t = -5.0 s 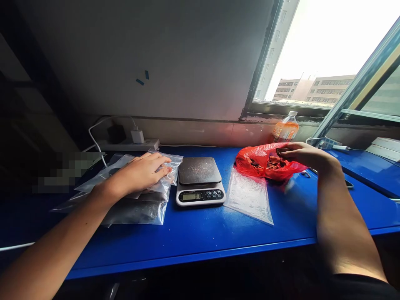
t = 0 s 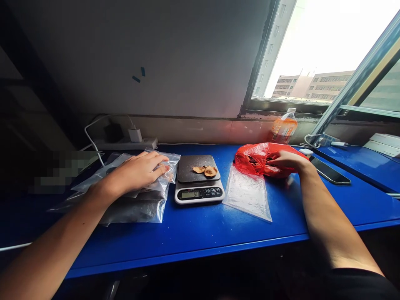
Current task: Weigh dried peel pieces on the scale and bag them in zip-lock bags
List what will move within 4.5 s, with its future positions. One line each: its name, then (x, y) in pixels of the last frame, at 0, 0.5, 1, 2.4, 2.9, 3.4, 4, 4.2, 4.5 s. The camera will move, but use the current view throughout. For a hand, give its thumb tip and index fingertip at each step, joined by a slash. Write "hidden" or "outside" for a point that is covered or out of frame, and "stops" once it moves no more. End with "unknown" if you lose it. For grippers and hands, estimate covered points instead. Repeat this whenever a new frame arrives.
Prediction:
dark dried peel pieces: hidden hidden (274, 156) (204, 155) (201, 165) stops
dark dried peel strip: hidden hidden hidden (200, 148) (195, 149) (216, 150) (206, 156) stops

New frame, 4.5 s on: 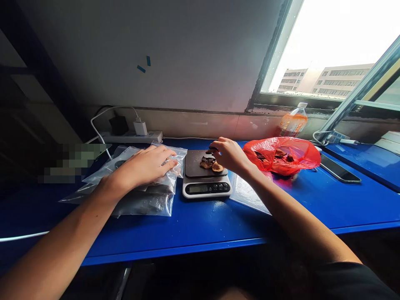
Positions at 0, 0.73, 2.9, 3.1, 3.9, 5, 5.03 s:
dark dried peel strip: (211, 151) (256, 133) hidden hidden hidden hidden hidden
small dark dried peel piece: hidden hidden hidden hidden (281, 141) (208, 155) (208, 155)
right hand: (215, 150)/(209, 151) (252, 138)/(250, 138) unknown

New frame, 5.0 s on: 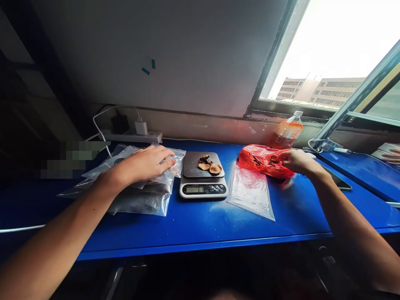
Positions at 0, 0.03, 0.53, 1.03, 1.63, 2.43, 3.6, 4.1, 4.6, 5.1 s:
left hand: (174, 161)/(173, 157) (174, 161)/(173, 157) (174, 162)/(174, 158) (174, 161)/(174, 158) (174, 161)/(174, 157) (169, 154)/(168, 148) (172, 155)/(173, 149) stops
right hand: (284, 163)/(277, 165) (282, 163)/(274, 164) (271, 162)/(270, 165) (277, 154)/(274, 154) (276, 157)/(269, 154) unknown

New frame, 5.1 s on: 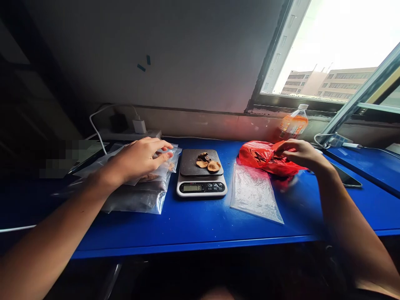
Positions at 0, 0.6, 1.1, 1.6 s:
tiny dried peel fragment: (276, 152) (258, 145) (208, 152) (207, 157)
right hand: (283, 155)/(276, 155) (260, 148)/(260, 149) (211, 153)/(209, 157) (223, 151)/(216, 150)

